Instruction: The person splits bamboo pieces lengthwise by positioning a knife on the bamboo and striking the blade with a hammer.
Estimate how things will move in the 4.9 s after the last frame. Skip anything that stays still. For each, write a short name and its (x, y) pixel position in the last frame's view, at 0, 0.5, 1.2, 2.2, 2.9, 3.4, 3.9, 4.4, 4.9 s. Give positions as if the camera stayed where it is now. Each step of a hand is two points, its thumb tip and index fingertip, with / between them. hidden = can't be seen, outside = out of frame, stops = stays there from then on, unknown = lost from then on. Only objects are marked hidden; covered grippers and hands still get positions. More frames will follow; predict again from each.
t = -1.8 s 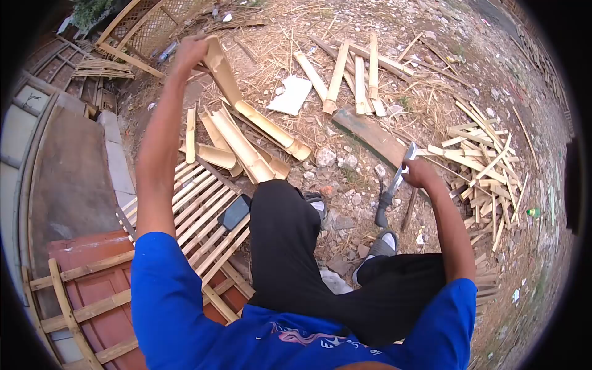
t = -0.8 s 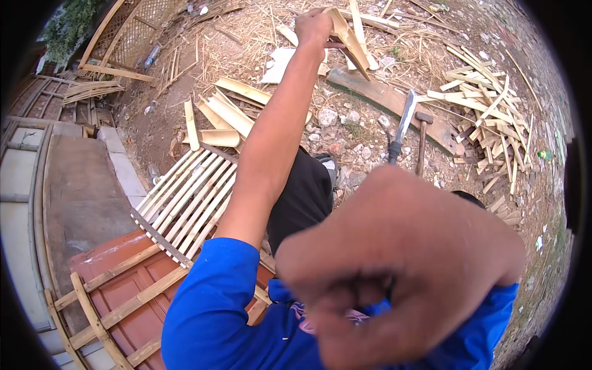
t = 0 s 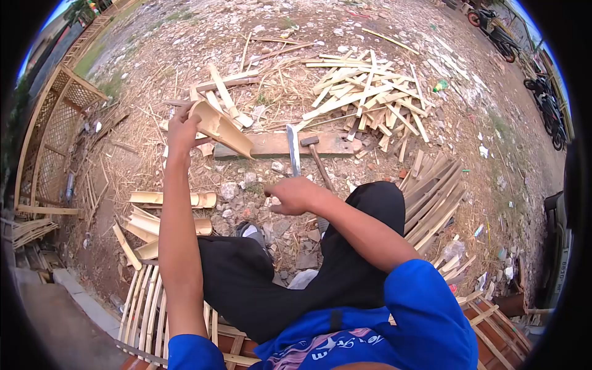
half-round bamboo piece: (222, 129) (210, 129) (206, 127) (213, 125) (220, 119) (225, 119) (211, 121) (219, 112) (222, 115)
machete with black handle: (294, 157) (294, 157) (294, 157) (294, 157) (294, 157) (294, 157) (294, 157) (293, 162) (288, 103)
left hand: (200, 118)/(198, 103) (197, 116)/(185, 102) (186, 108)/(184, 102) (197, 101)/(195, 94) (207, 103)/(204, 94) (210, 96)/(207, 89) (192, 101)/(191, 94) (209, 94)/(202, 97) (201, 84)/(208, 92)
right hand: (273, 210)/(270, 195) (284, 191)/(295, 181) (249, 143)/(253, 130) (239, 128)/(238, 122) (218, 86)/(220, 81) (229, 80)/(229, 78) (281, 169)/(291, 161) (291, 191)/(306, 176) (285, 120)/(290, 116)

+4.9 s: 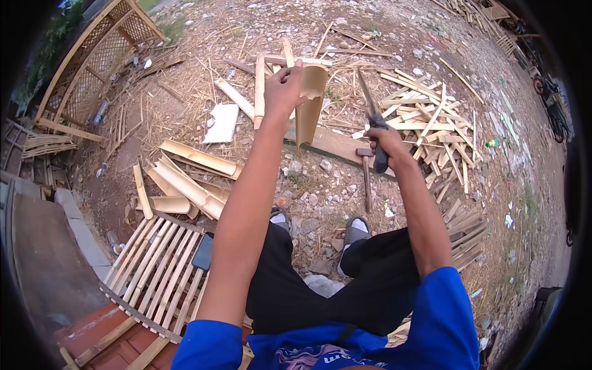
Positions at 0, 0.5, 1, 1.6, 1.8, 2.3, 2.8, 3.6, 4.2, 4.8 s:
half-round bamboo piece: (310, 104) (316, 113) (319, 110) (321, 109) (322, 110) (319, 112) (313, 114) (328, 106) (333, 108) (349, 105)
machete with black handle: (374, 116) (426, 198) (414, 144) (420, 136) (424, 142) (391, 154) (377, 165) (385, 130) (413, 140) (414, 136)
left hand: (301, 62)/(301, 73) (303, 71)/(308, 83) (307, 69)/(312, 83) (311, 68)/(316, 81) (313, 69)/(317, 82) (310, 74)/(298, 75) (306, 98)/(296, 79) (330, 102)/(313, 87) (329, 97)/(322, 81) (346, 97)/(335, 83)
right hand: (366, 132)/(371, 129) (339, 173)/(349, 154) (328, 164)/(338, 146) (332, 159)/(340, 145) (333, 160)/(341, 146) (323, 160)/(331, 144) (319, 163)/(328, 148) (329, 155)/(339, 141) (337, 159)/(343, 145) (337, 156)/(347, 142)

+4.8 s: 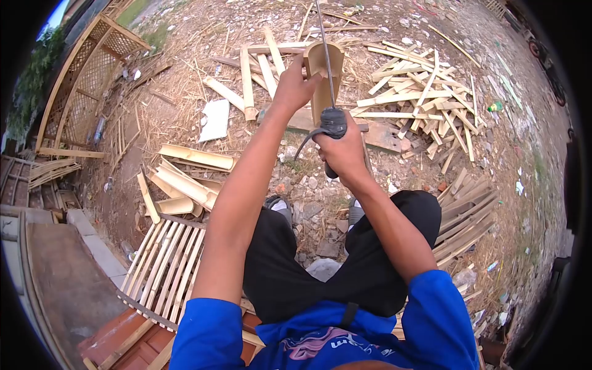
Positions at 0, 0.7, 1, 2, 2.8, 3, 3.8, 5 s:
half-round bamboo piece: (324, 81) (346, 78) stops
machete with black handle: (331, 94) (325, 81) (325, 75) (341, 73) (347, 78) (346, 78) (345, 79) (337, 95)
hammer with wooden handle: (365, 146) (365, 146) (365, 146) (364, 142) (424, 55) (411, 62) (407, 63) (430, 45)
left hand: (319, 74)/(306, 62) (323, 104)/(309, 106) (322, 99)/(304, 103) (336, 108)/(313, 102) (344, 116)/(316, 108) (345, 118)/(315, 109) (342, 115)/(314, 108) (335, 128)/(309, 119)
right hand: (313, 136)/(323, 120) (305, 131)/(316, 105) (375, 104)/(380, 86) (364, 166)/(375, 160) (435, 98)/(434, 105) (429, 101)/(431, 101) (425, 97)/(427, 100) (431, 73)/(422, 78)

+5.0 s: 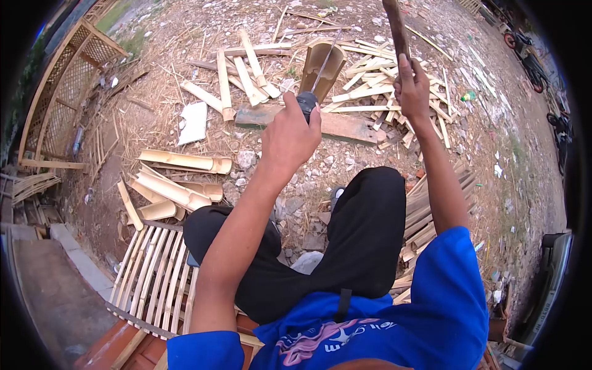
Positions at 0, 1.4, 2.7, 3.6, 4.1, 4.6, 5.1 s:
half-round bamboo piece: (322, 72) (322, 72) (296, 79) (278, 79) (270, 87) stops
machete with black handle: (316, 81) (315, 97) (316, 103) (301, 100) (297, 105) (295, 103) (299, 107)
hammer with wooden handle: (399, 32) (362, 128) hidden hidden hidden hidden hidden
left hand: (316, 111)/(291, 106) (321, 121)/(297, 121) (300, 54)/(278, 33) (265, 43)/(255, 33) (208, 38)/(204, 50) (257, 61)/(245, 57) (260, 67)/(246, 61)
right hand: (401, 58)/(394, 65) (362, 152)/(366, 148) (318, 130)/(318, 126) (309, 125)/(312, 122) (306, 130)/(307, 123) (307, 129)/(310, 124) (311, 129)/(314, 121)

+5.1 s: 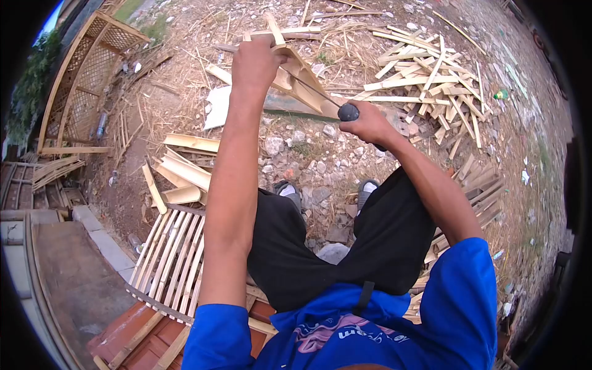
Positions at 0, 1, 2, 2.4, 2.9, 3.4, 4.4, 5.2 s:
half-round bamboo piece: (302, 80) (291, 70) (236, 100) (232, 104) (232, 69) (269, 62) stops
machete with black handle: (330, 99) (363, 125) (361, 120) (358, 119) (363, 121) (361, 120) (362, 141) (364, 134)
half-round bamboo piece with brown skin: (187, 172) (187, 172) (187, 172) (187, 172) (187, 172) (187, 172) (187, 172) (145, 170)
narrow bamboo strip: hidden (290, 98) (266, 113) (264, 111) (237, 67) (241, 97) stops
left hand: (287, 56)/(272, 49) (278, 58)/(266, 51) (197, 101)/(192, 102) (191, 107)/(185, 112) (162, 90)/(157, 99) (246, 78)/(252, 85) (239, 188)/(221, 176) (121, 175)/(126, 177)
right hand: (343, 124)/(346, 115) (370, 139)/(380, 132) (371, 138)/(384, 132) (369, 137)/(382, 130) (369, 136)/(383, 131) (367, 135)/(381, 135) (373, 150)/(383, 146) (378, 146)/(389, 142)

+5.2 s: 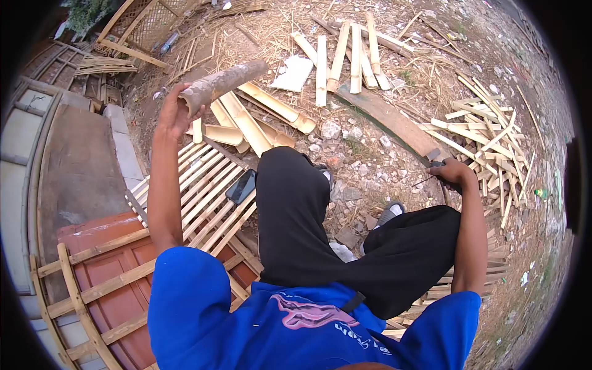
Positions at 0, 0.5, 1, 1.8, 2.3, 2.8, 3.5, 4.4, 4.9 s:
machete with black handle: (421, 157) (440, 171) (467, 176) (466, 137) (466, 137) (466, 138) (472, 137) (452, 108) (454, 103)
hammer with wooden handle: (437, 162) (437, 162) (437, 162) hidden hidden hidden hidden hidden (438, 175)
half-round bamboo piece with brown skin: (225, 82) (387, 91) (444, 115) (435, 115) (436, 114) (436, 113) (442, 106) stops
left hand: (188, 81)/(190, 86) (364, 55)/(365, 42) (439, 85)/(439, 60) (441, 93)/(437, 75) (442, 94)/(439, 78) (443, 100)/(445, 83) (426, 104)/(423, 82) (435, 160)/(439, 114) (427, 132)/(438, 107)
right hand: (429, 173)/(438, 176) (442, 182)/(455, 191) (459, 177)/(467, 192) (455, 162)/(458, 164) (454, 159)/(456, 162) (455, 160)/(455, 162) (457, 154)/(455, 156) (451, 109)/(436, 116) (446, 190)/(456, 186)

